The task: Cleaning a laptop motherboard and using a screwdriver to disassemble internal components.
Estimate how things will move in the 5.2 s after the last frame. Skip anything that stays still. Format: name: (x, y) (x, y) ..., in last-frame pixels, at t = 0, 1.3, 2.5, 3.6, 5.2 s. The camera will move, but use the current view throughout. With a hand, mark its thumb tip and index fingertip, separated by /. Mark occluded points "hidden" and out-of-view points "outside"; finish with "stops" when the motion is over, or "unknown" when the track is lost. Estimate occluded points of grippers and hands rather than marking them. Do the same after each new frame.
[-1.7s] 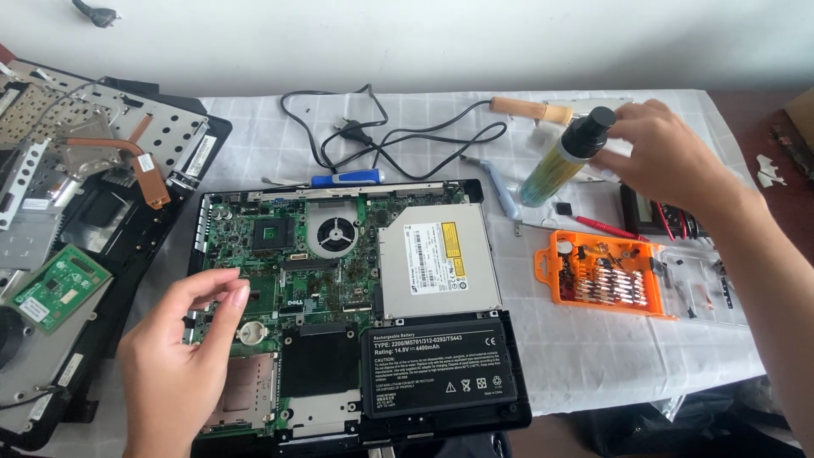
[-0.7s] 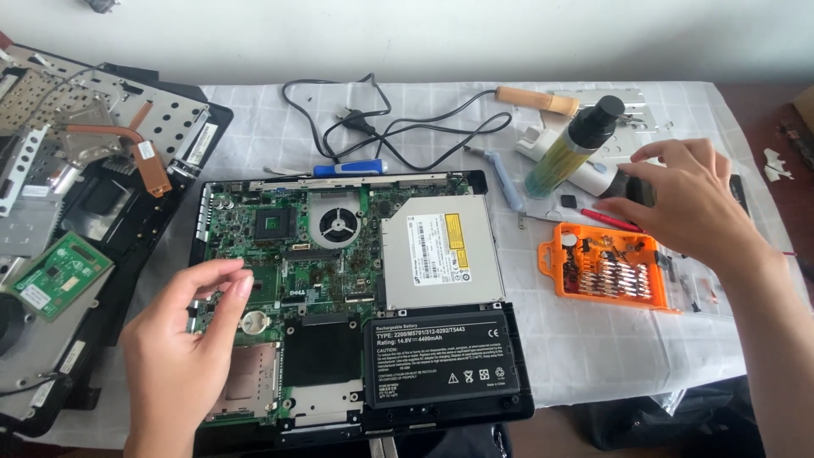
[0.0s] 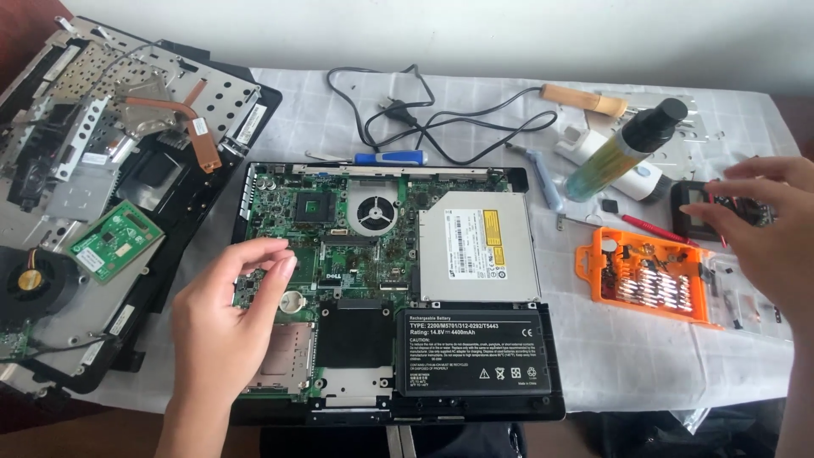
thin metal rod with end bracket: (651, 237) (651, 237) (576, 218) (530, 228) hidden
left hand: (286, 265)/(282, 248) (332, 449)/(340, 425) (355, 309)/(355, 287) (354, 317)/(357, 292) unknown
right hand: (692, 203)/(713, 190) (693, 263)/(704, 232) (572, 227)/(572, 215) (562, 241)/(538, 222) (397, 157)/(413, 147)

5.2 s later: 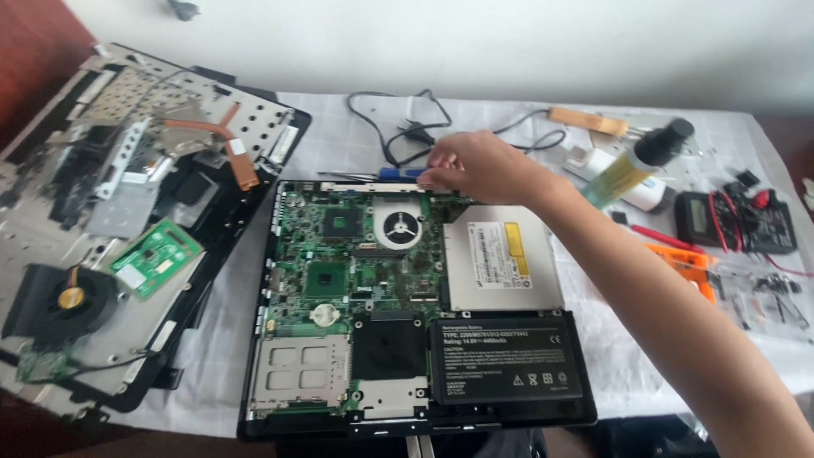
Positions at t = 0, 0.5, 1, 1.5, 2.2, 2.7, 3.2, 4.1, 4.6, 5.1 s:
blue-handled screwdriver: (396, 174) (527, 122) hidden hidden (479, 300) (545, 252) (539, 239) (570, 216) (534, 238) (531, 243)
light blue cleaning pen tool: (556, 194) (556, 194) (556, 194) (559, 185) (397, 303) (403, 353) (576, 403) (533, 420) (562, 312) (555, 297)
right hand: (421, 180)/(433, 170) (557, 87)/(577, 58) (645, 170)/(625, 167) (575, 209)/(583, 223) (409, 314)/(413, 310) (557, 141)/(530, 149) (548, 154)/(542, 186) (554, 158)/(551, 162) (475, 177)/(479, 192) (472, 179)/(477, 194)

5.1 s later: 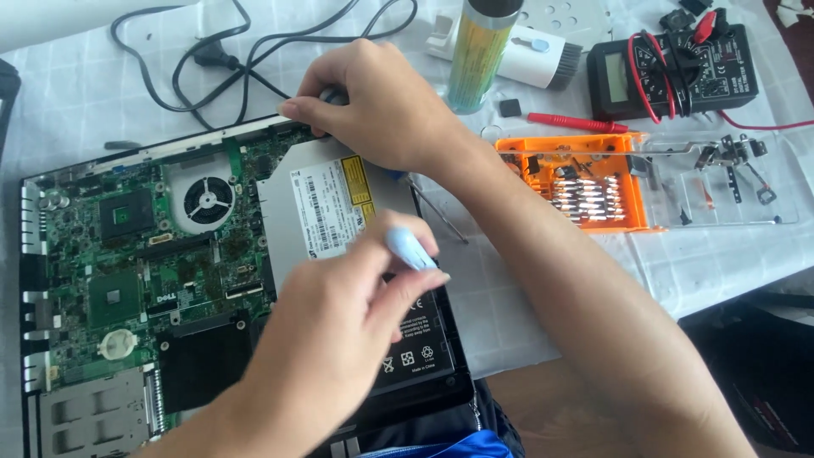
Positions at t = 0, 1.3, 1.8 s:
light blue cleaning pen tool: (413, 251) (437, 316) (440, 330)
left hand: (440, 283)/(429, 268) (453, 318)/(445, 313) (448, 325)/(450, 326)

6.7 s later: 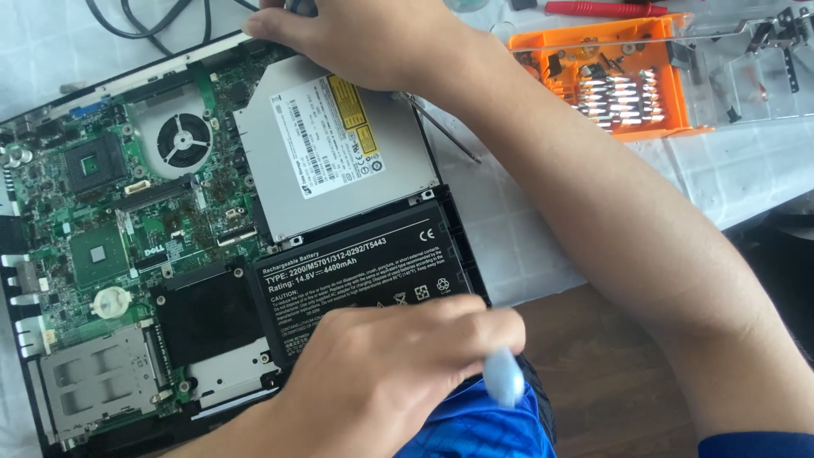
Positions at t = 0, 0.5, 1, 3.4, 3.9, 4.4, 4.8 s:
light blue cleaning pen tool: (502, 375) (307, 426) (260, 369) (278, 343) (209, 401) (278, 410) outside
left hand: (506, 402)/(512, 353) (342, 407)/(350, 399) (296, 388)/(297, 355) (323, 358)/(321, 321) (243, 413)/(236, 374) (300, 414)/(285, 393) outside/(118, 457)

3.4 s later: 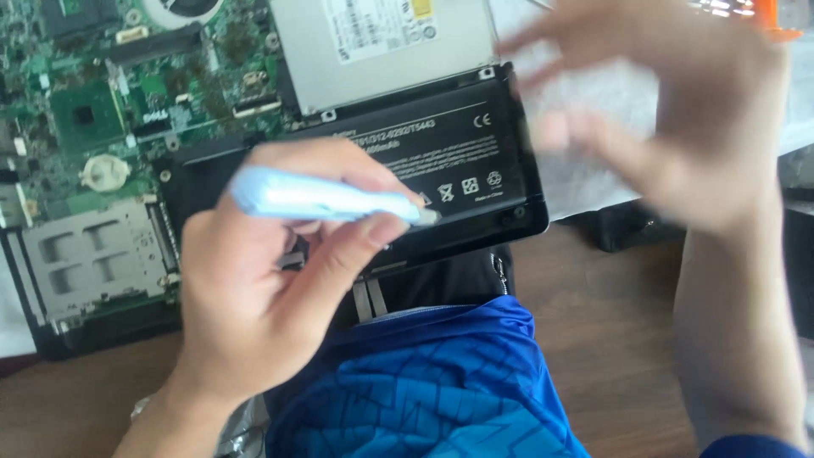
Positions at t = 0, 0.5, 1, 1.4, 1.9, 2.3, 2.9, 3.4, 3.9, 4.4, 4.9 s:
light blue cleaning pen tool: (333, 201) (244, 267) (327, 279) (87, 340) (209, 300) (235, 307) (281, 302) (258, 309) (364, 279) (394, 282) (394, 277)
left hand: (387, 220)/(382, 183) (284, 282)/(276, 240) (353, 284)/(338, 259) (178, 330)/(143, 316) (250, 296)/(233, 295) (269, 313)/(259, 305) (293, 296)/(299, 296) (289, 308)/(286, 304) (317, 275)/(332, 284) (330, 275)/(370, 258) (334, 265)/(370, 252)

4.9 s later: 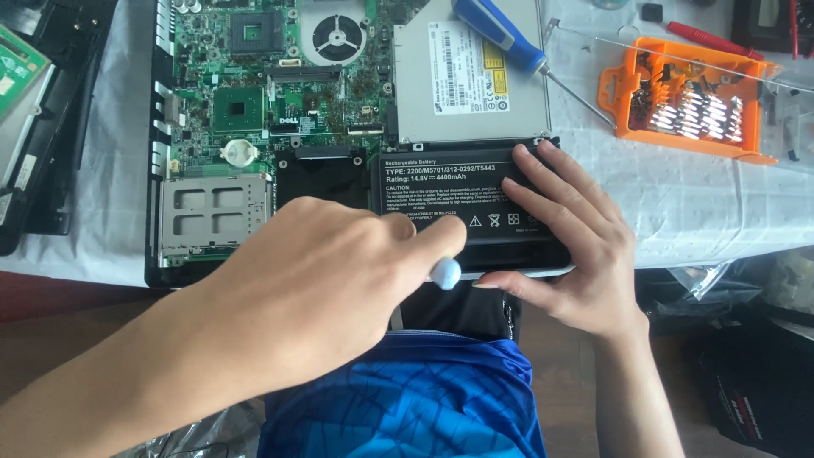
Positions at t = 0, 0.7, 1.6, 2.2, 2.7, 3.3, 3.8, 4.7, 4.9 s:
light blue cleaning pen tool: (444, 272) (459, 271) (352, 185) (428, 238) (456, 283) (438, 259) (431, 305) (420, 316) (367, 242)
left hand: (401, 253)/(428, 250) (415, 256)/(443, 244) (386, 202)/(374, 210) (438, 254)/(415, 243) (425, 265)/(438, 260) (463, 271)/(458, 256) (419, 297)/(451, 291) (416, 298)/(455, 289) (389, 261)/(410, 247)
right hand: (479, 284)/(506, 184) (480, 284)/(506, 185) (478, 283)/(507, 186) (480, 286)/(507, 186) (483, 285)/(509, 187) (482, 285)/(508, 187) (482, 286)/(508, 188) (480, 286)/(507, 188) (476, 292)/(489, 222)

